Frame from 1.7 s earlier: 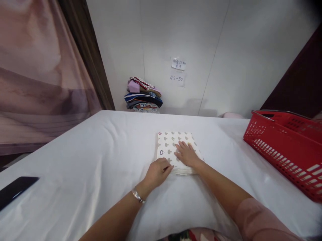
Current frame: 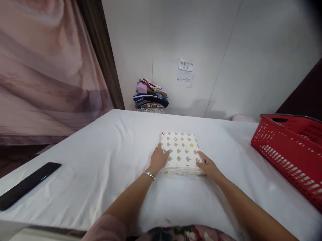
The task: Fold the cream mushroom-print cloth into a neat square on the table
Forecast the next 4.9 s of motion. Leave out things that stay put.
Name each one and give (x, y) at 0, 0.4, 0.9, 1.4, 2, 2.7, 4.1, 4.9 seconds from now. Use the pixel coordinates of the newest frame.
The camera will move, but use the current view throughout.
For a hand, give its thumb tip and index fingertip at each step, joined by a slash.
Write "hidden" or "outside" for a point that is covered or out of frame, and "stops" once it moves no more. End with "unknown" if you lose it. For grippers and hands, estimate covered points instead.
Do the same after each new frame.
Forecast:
left hand: (168, 151)/(162, 144) (174, 148)/(168, 141) (166, 158)/(167, 156) (167, 162)/(170, 163) (176, 155)/(177, 150) (166, 144)/(167, 142) (169, 145)/(172, 146) (167, 142)/(167, 142)
right hand: (198, 161)/(199, 151) (202, 158)/(202, 151) (188, 164)/(183, 161) (182, 165)/(179, 162) (184, 167)/(178, 162) (194, 160)/(193, 155) (168, 141)/(169, 137) (187, 136)/(186, 134)

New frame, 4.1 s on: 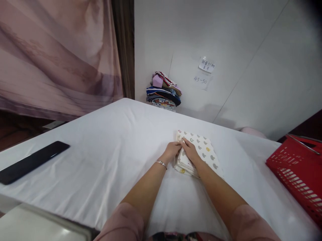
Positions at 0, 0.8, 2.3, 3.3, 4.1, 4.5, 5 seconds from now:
left hand: (181, 147)/(184, 148) (179, 143)/(178, 142) (177, 137)/(178, 139) (179, 150)/(176, 151) (175, 161)/(175, 161) (175, 161)/(174, 161) (182, 155)/(176, 161)
right hand: (181, 142)/(181, 138) (200, 141)/(199, 138) (198, 140)/(198, 136) (188, 150)/(188, 144) (180, 167)/(179, 152) (181, 173)/(179, 156) (186, 171)/(180, 161)

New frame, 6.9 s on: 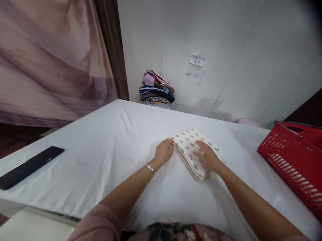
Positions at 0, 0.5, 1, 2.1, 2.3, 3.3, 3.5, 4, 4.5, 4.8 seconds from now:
left hand: (174, 147)/(176, 145) (166, 141)/(168, 139) (170, 140)/(172, 139) (179, 143)/(179, 138) (177, 140)/(170, 133) (186, 168)/(186, 163) (188, 170)/(189, 166) (195, 172)/(195, 170) (195, 168)/(193, 173) (194, 168)/(193, 172)
right hand: (196, 151)/(194, 142) (189, 166)/(188, 154) (191, 171)/(188, 158) (197, 174)/(192, 162) (214, 154)/(211, 148) (212, 161)/(213, 154) (219, 161)/(220, 153) (213, 173)/(210, 167) (215, 170)/(212, 169) (216, 170)/(212, 169)

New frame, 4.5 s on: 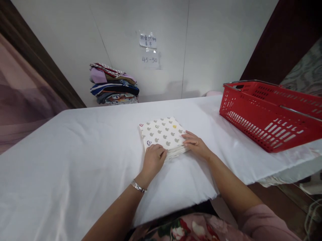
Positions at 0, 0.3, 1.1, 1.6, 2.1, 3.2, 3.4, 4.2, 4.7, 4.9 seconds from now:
left hand: (166, 150)/(166, 155) (166, 151)/(166, 155) (165, 153)/(170, 151) (167, 152)/(169, 151) (166, 152)/(167, 153) (169, 154)/(168, 152) (168, 154)/(168, 152) (168, 153)/(168, 155) (165, 157)/(168, 158) (163, 160)/(167, 160)
right hand: (185, 145)/(182, 145) (185, 144)/(182, 145) (185, 148)/(182, 146) (186, 143)/(183, 145) (185, 146)/(183, 147) (186, 147)/(184, 149) (186, 147)/(184, 149) (184, 148)/(179, 147) (179, 153)/(173, 152) (179, 154)/(172, 154)

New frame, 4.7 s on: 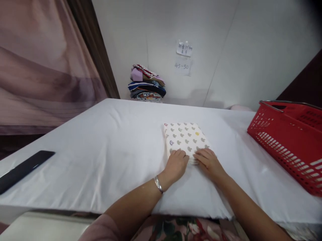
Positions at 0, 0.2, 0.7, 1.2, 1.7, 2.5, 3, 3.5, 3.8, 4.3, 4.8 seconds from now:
cream mushroom-print cloth: (186, 141) (187, 142) (184, 141) (184, 142) (184, 142) (184, 142) (184, 142) (193, 143) stops
left hand: (185, 159)/(187, 161) (183, 161)/(186, 162) (168, 156)/(171, 157) (170, 157)/(169, 161) (171, 158)/(170, 162) (168, 155)/(170, 156) (168, 138)/(168, 141) (176, 140)/(176, 143) (178, 143)/(178, 144) (178, 143)/(178, 142) (182, 148)/(183, 139)
right hand: (199, 160)/(193, 156) (199, 160)/(192, 158) (182, 163)/(177, 160) (174, 163)/(172, 161) (172, 165)/(173, 162) (175, 164)/(173, 164) (191, 147)/(191, 140) (201, 136)/(206, 129) (204, 134)/(207, 130) (183, 134)/(182, 129) (178, 136)/(178, 131)

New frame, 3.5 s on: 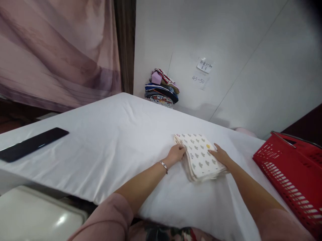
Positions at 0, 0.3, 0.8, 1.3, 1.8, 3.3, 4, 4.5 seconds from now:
left hand: (185, 149)/(184, 151) (186, 152)/(185, 154) (185, 152)/(185, 151) (189, 158)/(191, 150) (181, 146)/(182, 147) (182, 141)/(181, 143) (180, 144)/(180, 146) (183, 146)/(183, 146)
right hand: (208, 151)/(213, 145) (211, 149)/(214, 146) (191, 144)/(191, 139) (187, 145)/(187, 140) (188, 145)/(185, 143) (200, 133)/(201, 134) stops

